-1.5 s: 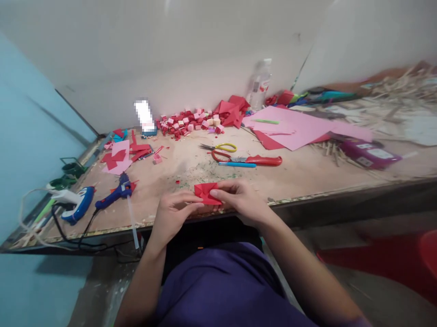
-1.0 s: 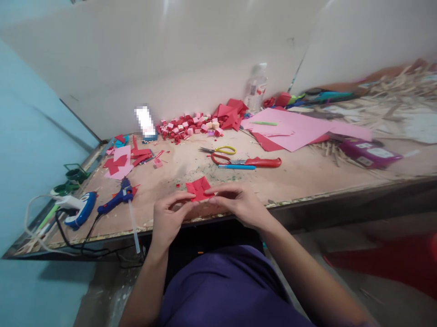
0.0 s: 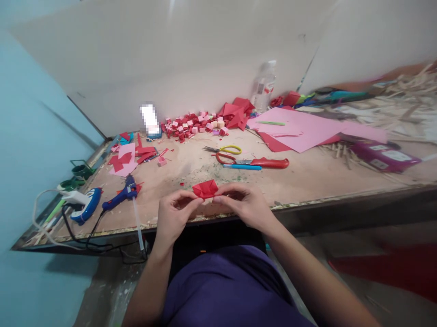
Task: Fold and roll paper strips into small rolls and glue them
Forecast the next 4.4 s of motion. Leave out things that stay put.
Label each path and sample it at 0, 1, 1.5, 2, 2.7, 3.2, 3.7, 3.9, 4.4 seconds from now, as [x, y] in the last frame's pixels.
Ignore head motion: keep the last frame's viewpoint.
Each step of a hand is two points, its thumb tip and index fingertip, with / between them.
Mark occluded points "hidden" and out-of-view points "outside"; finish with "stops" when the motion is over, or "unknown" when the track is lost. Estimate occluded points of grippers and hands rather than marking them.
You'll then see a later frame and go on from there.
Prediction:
folded red paper piece: [206, 189] [208, 191] [209, 190] [208, 191] [206, 193] [206, 192] [211, 195] stops
left hand: [203, 198]/[199, 200] [204, 197]/[200, 185] [203, 199]/[198, 194] [200, 196]/[198, 198] [204, 197]/[205, 205] [202, 195]/[204, 208] [209, 202]/[209, 208] [207, 200]/[208, 208] [211, 204]/[211, 211]
right hand: [212, 197]/[214, 198] [212, 195]/[211, 203] [212, 193]/[212, 203] [212, 193]/[212, 203] [207, 204]/[203, 201] [210, 197]/[210, 206] [210, 199]/[211, 208] stops

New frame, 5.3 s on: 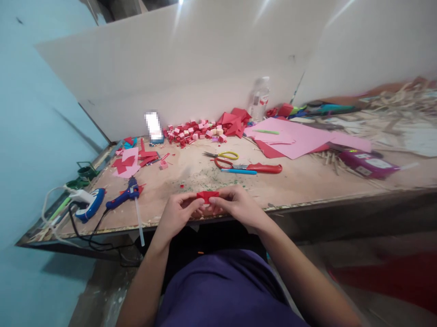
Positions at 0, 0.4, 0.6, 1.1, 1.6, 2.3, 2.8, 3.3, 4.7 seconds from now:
left hand: [205, 200]/[206, 203] [201, 198]/[194, 197] [203, 201]/[199, 200] [200, 202]/[204, 205] [197, 198]/[199, 194] [202, 199]/[202, 198] [200, 200]/[202, 196] [200, 198]/[203, 197] [199, 197]/[200, 191]
right hand: [207, 199]/[209, 208] [210, 192]/[210, 203] [210, 190]/[213, 202] [211, 191]/[211, 200] [212, 192]/[216, 205] [208, 199]/[205, 203] [209, 200]/[203, 198] [210, 202]/[202, 197] [209, 199]/[206, 200]

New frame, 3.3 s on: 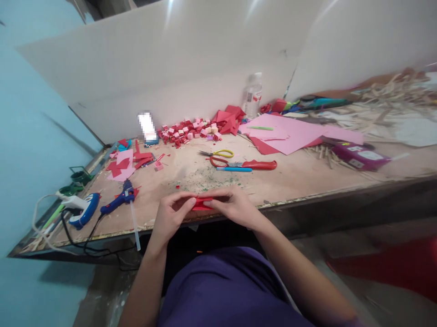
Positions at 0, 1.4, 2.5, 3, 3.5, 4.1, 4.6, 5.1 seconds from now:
folded red paper piece: [202, 203] [200, 202] [203, 204] [200, 204] [205, 204] [198, 189] [214, 120] [209, 132]
left hand: [195, 198]/[198, 197] [194, 197]/[195, 191] [197, 196]/[201, 201] [194, 196]/[198, 202] [203, 198]/[206, 202] [195, 180]/[199, 189] [210, 110]/[215, 116] [138, 158]/[136, 164]
right hand: [205, 202]/[197, 197] [204, 198]/[201, 200] [204, 196]/[205, 206] [205, 196]/[212, 209] [205, 198]/[204, 205] [200, 183]/[206, 195] [212, 109]/[218, 123] [206, 132]/[209, 143]

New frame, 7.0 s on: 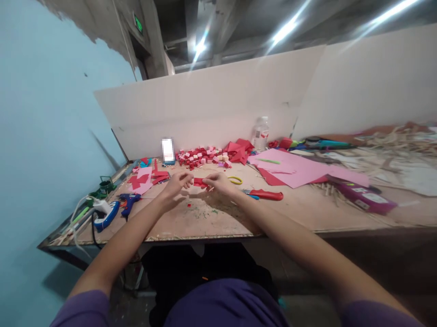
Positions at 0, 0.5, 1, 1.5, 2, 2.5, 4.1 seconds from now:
left hand: [196, 173]/[195, 180] [197, 186]/[195, 192] [199, 187]/[199, 187] [198, 184]/[199, 185] [199, 184]/[195, 189] [203, 186]/[198, 189] [203, 185]/[200, 186]

